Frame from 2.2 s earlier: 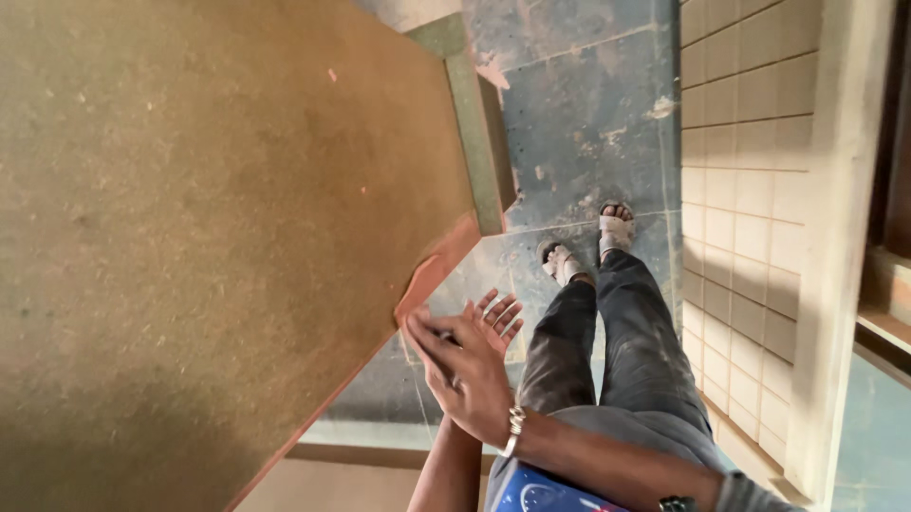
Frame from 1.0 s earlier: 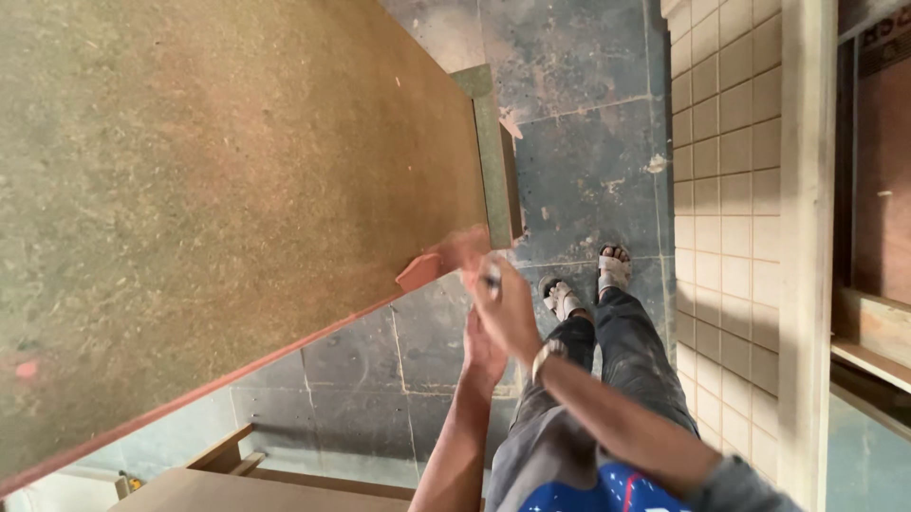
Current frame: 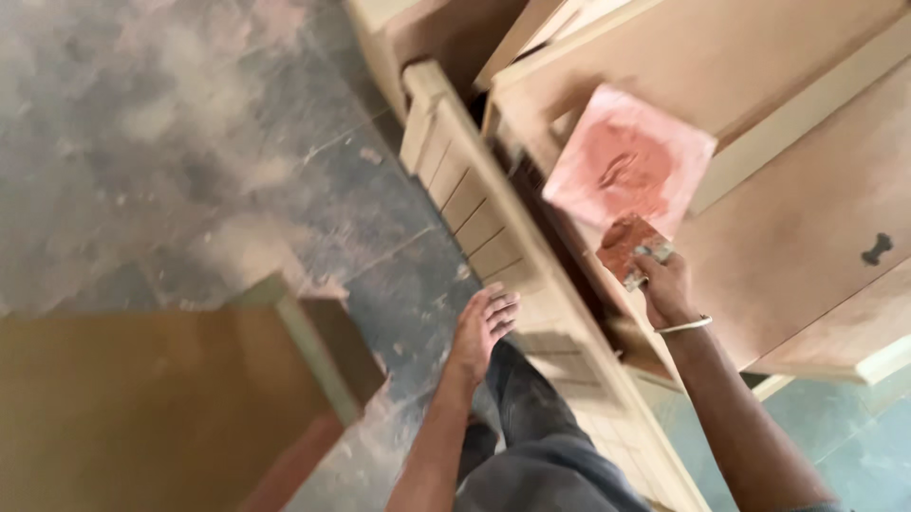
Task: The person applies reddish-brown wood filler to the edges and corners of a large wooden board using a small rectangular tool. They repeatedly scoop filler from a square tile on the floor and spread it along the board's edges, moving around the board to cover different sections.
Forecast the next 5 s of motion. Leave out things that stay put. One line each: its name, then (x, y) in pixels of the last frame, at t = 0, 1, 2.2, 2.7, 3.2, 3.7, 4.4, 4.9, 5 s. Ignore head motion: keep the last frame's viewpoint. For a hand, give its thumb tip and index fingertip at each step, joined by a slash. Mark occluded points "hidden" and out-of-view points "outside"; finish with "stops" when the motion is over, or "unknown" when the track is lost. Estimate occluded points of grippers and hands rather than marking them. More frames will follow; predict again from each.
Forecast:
small rectangular putty scraper: (632, 249) (636, 231) (656, 198) (632, 216) (595, 229) (292, 479) (267, 511) outside outside
left hand: (481, 293)/(501, 288) (624, 278)/(634, 279) (608, 264)/(608, 257) (610, 254)/(608, 246) (534, 295)/(535, 280) (354, 451)/(363, 426) outside/(342, 491) outside/(339, 495) outside/(336, 508)
right hand: (633, 256)/(631, 239) (634, 246)/(634, 233) (654, 196)/(653, 188) (632, 226)/(626, 221) (601, 227)/(600, 233) (298, 496)/(287, 480) (262, 500)/outside outside outside

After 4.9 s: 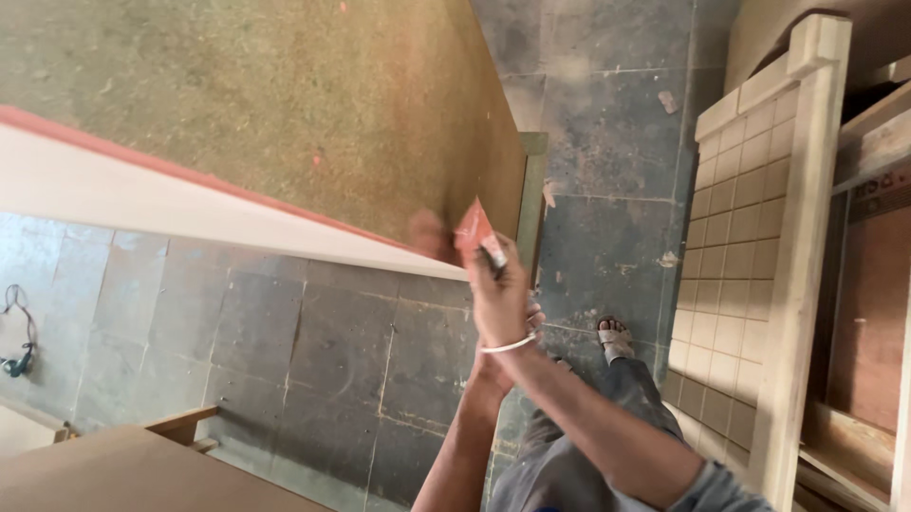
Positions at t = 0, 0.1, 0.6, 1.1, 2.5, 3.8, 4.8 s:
small rectangular putty scraper: (478, 236) (442, 251) (483, 254) (444, 230) (569, 195) hidden hidden
left hand: (502, 309)/(522, 298) (506, 321)/(515, 303) (496, 315)/(516, 302) (495, 295)/(532, 281) (520, 235)/(541, 228) (352, 183)/(451, 126) (357, 182)/(432, 140)
right hand: (472, 245)/(474, 222) (440, 269)/(446, 239) (483, 241)/(481, 252) (429, 230)/(420, 218) (583, 172)/(571, 176) unknown

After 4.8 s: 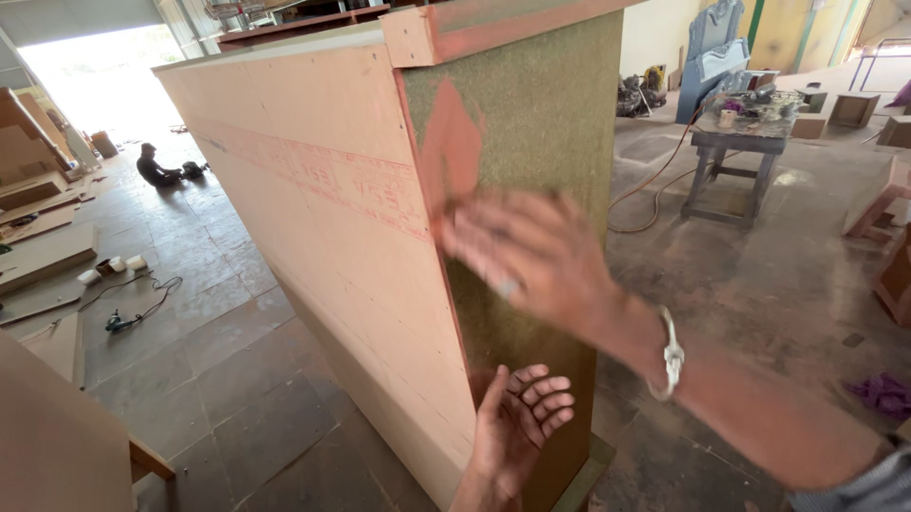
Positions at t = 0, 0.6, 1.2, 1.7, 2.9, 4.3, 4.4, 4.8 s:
small rectangular putty scraper: (473, 245) (453, 156) (471, 181) (499, 197) (507, 261) (514, 314) (507, 386) (469, 142)
left hand: (500, 366)/(544, 373) (509, 375)/(548, 381) (515, 415)/(552, 424) (500, 416)/(537, 424) (499, 445)/(536, 453) (488, 463)/(525, 468) (485, 460)/(521, 466) (511, 424)/(555, 433)
right hand: (464, 246)/(448, 221) (450, 160)/(433, 124) (474, 207)/(466, 183) (490, 211)/(481, 181) (507, 275)/(499, 247) (522, 316)/(500, 302) (509, 398)/(493, 373) (486, 150)/(458, 117)

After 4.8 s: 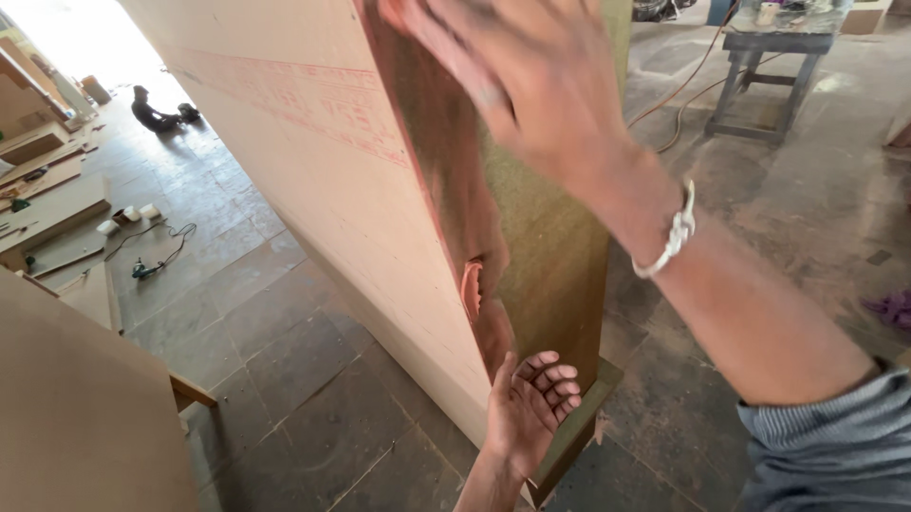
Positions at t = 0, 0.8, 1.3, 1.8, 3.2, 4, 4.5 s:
small rectangular putty scraper: (434, 40) (572, 242) (584, 235) (570, 266) (607, 200) (549, 269) (586, 217)
left hand: (508, 354)/(552, 361) (496, 410)/(532, 418) (529, 384)/(565, 397) (540, 354)/(576, 368) (538, 360)/(570, 364) (551, 359)/(584, 362) (539, 370)/(570, 381)
right hand: (455, 49)/(418, 7) (580, 259)/(578, 228) (587, 258)/(587, 225) (580, 290)/(565, 250) (607, 218)/(600, 187) (548, 281)/(549, 256) (587, 238)/(577, 212)

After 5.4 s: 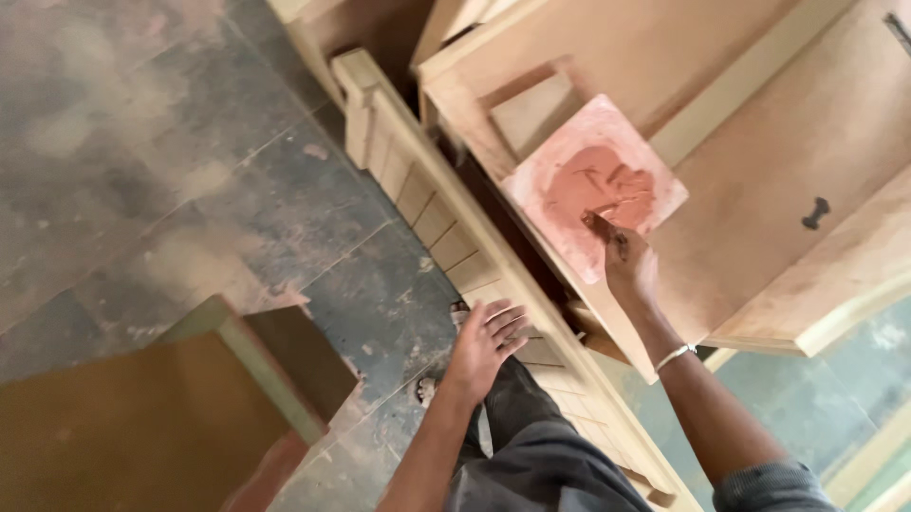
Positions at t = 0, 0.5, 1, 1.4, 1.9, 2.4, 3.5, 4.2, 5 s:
small rectangular putty scraper: (604, 229) (625, 225) (604, 183) (598, 187) (568, 201) (570, 216) (52, 417) (121, 482) (123, 509)
left hand: (478, 304)/(510, 303) (561, 254)/(560, 258) (543, 245)/(552, 254) (541, 245)/(556, 253) (506, 254)/(529, 259) (497, 261)/(520, 266) (223, 420)/(255, 380) (249, 450)/(273, 410) (281, 490)/(300, 446)
right hand: (612, 242)/(608, 227) (624, 240)/(619, 224) (598, 189)/(606, 199) (577, 214)/(583, 210) (568, 199)/(578, 203) (566, 220)/(563, 211) (111, 432)/(45, 419) (160, 467)/(103, 467) (165, 501)/(116, 506)

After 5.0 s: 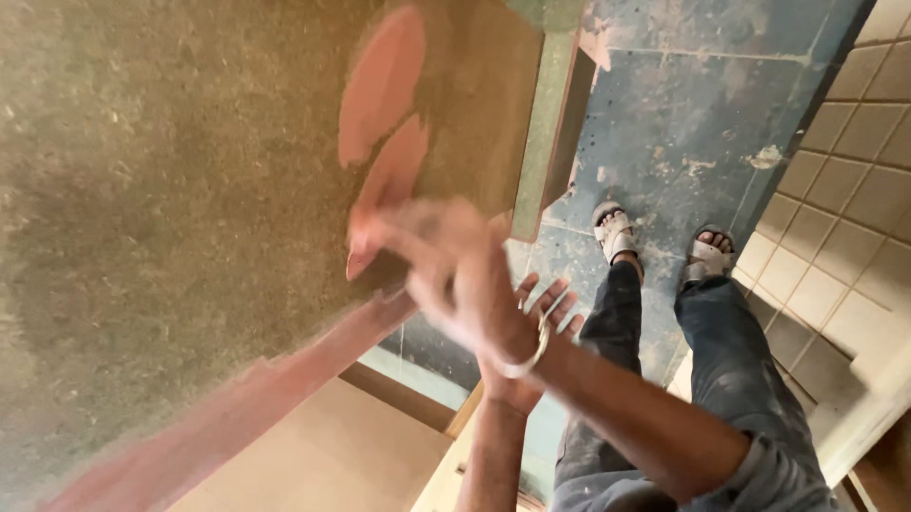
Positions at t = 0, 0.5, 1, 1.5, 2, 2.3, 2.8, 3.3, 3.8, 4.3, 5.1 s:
small rectangular putty scraper: (382, 232) (390, 321) (374, 313) (548, 229) (526, 214) (567, 182) (537, 157) (564, 83) (587, 73) outside hidden
left hand: (490, 307)/(535, 281) (496, 312)/(547, 292) (501, 300)/(546, 284) (518, 282)/(553, 280) (506, 277)/(539, 276) (528, 252)/(562, 254) (526, 241)/(556, 245) (544, 190)/(584, 190) (535, 214)/(573, 215) (520, 243)/(587, 232) outside
right hand: (418, 258)/(380, 228) (410, 359)/(386, 323) (403, 347)/(377, 315) (550, 235)/(542, 235) (525, 212)/(516, 222) (565, 187)/(557, 184) (540, 162)/(531, 160) (570, 84)/(565, 94) (593, 73)/(593, 82) outside unknown

